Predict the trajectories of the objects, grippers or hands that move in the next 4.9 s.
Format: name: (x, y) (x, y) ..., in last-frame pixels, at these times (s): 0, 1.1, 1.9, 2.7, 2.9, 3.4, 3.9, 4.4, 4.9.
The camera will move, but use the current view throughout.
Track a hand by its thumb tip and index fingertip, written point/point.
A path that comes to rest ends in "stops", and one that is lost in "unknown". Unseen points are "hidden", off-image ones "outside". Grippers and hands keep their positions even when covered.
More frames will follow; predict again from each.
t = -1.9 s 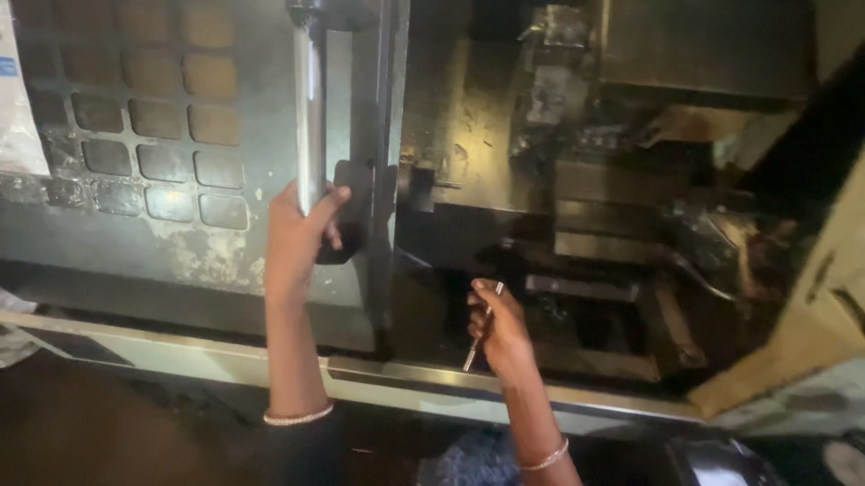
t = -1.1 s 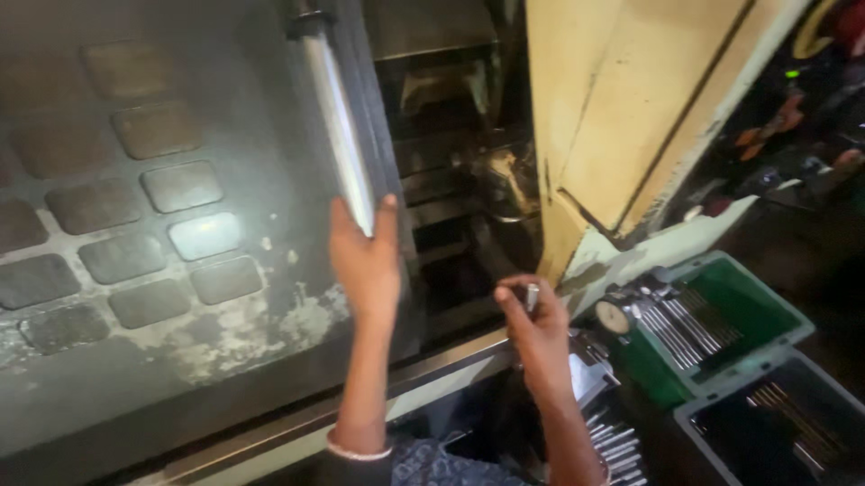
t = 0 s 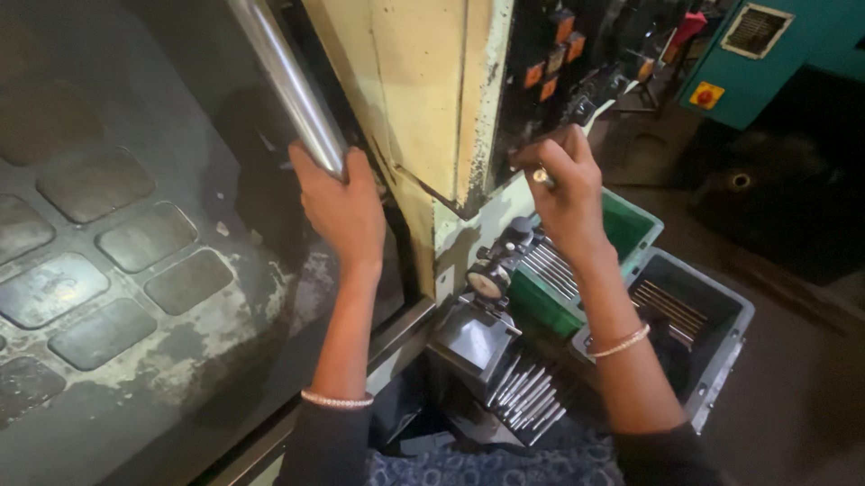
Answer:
gray sliding machine door with grid window: (51, 289) (83, 258) (70, 255) (73, 251) stops
shiny steel rod: (545, 181) (481, 336) (481, 329) (485, 307) (485, 304) (485, 304) (483, 304) (487, 303) (489, 307)
left hand: (352, 152)/(321, 140) (377, 133)/(372, 147) (391, 128)/(379, 146) (388, 119)/(364, 127) (385, 122)/(353, 119) (382, 122)/(332, 101) (382, 124)/(333, 104) (383, 125)/(340, 107) (380, 125)/(348, 111)
right hand: (529, 172)/(519, 156) (463, 336)/(474, 328) (468, 341)/(469, 328) (468, 318)/(473, 308) (469, 314)/(474, 305) (468, 318)/(474, 311) (469, 316)/(474, 299) (469, 315)/(475, 301) (479, 322)/(489, 298)

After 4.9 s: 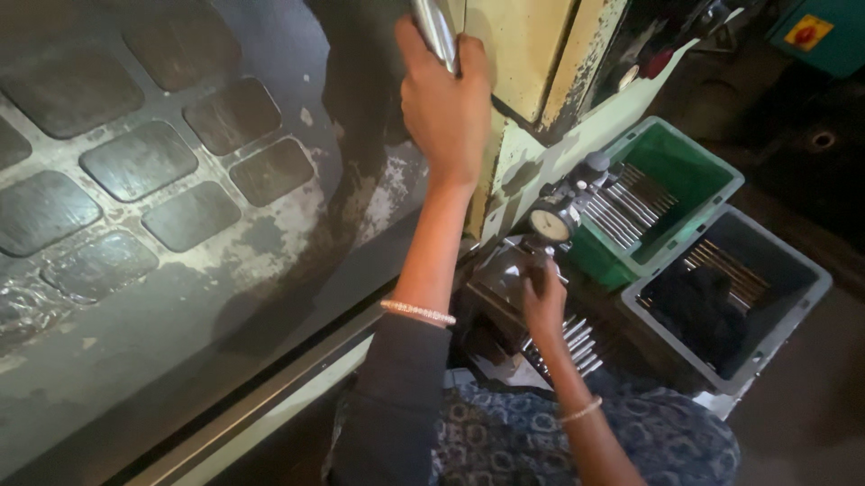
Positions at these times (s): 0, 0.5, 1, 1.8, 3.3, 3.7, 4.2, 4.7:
gray sliding machine door with grid window: (138, 159) (131, 168) (164, 161) stops
shiny steel rod: (539, 262) (544, 261) (548, 319) (539, 322) (508, 345) (515, 355) (504, 354) (481, 337)
flat metal gauge plates: hidden hidden hidden (488, 335) (492, 346) (498, 343) (471, 365) (431, 320)
left hand: (462, 38)/(424, 20) (464, 45)/(427, 27) (474, 213)/(428, 178) (442, 306)/(469, 307) (474, 337)/(494, 335) (477, 342)/(493, 334) (455, 342)/(476, 339) (405, 311)/(436, 300)
right hand: (527, 276)/(540, 252) (544, 267)/(549, 266) (542, 327)/(546, 303) (514, 327)/(509, 322) (527, 354)/(519, 354) (498, 372)/(494, 345) (492, 375)/(485, 348) (457, 347)/(451, 340)

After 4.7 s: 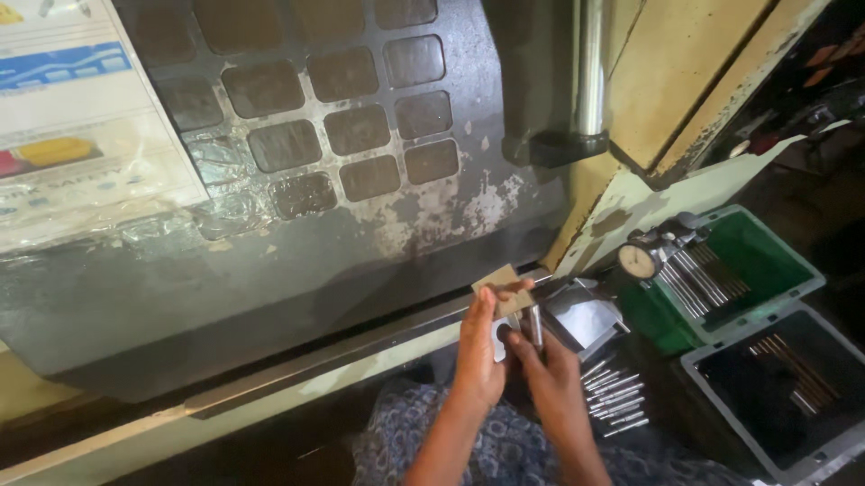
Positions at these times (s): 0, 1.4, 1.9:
shiny steel rod: (537, 333) (537, 344) (590, 328)
flat metal gauge plates: (501, 305) (505, 351) (500, 345)
left hand: (482, 292)/(507, 290) (499, 327)/(512, 361) (493, 325)/(505, 353)
right hand: (515, 336)/(509, 331) (544, 345)/(541, 356) (563, 328)/(556, 335)

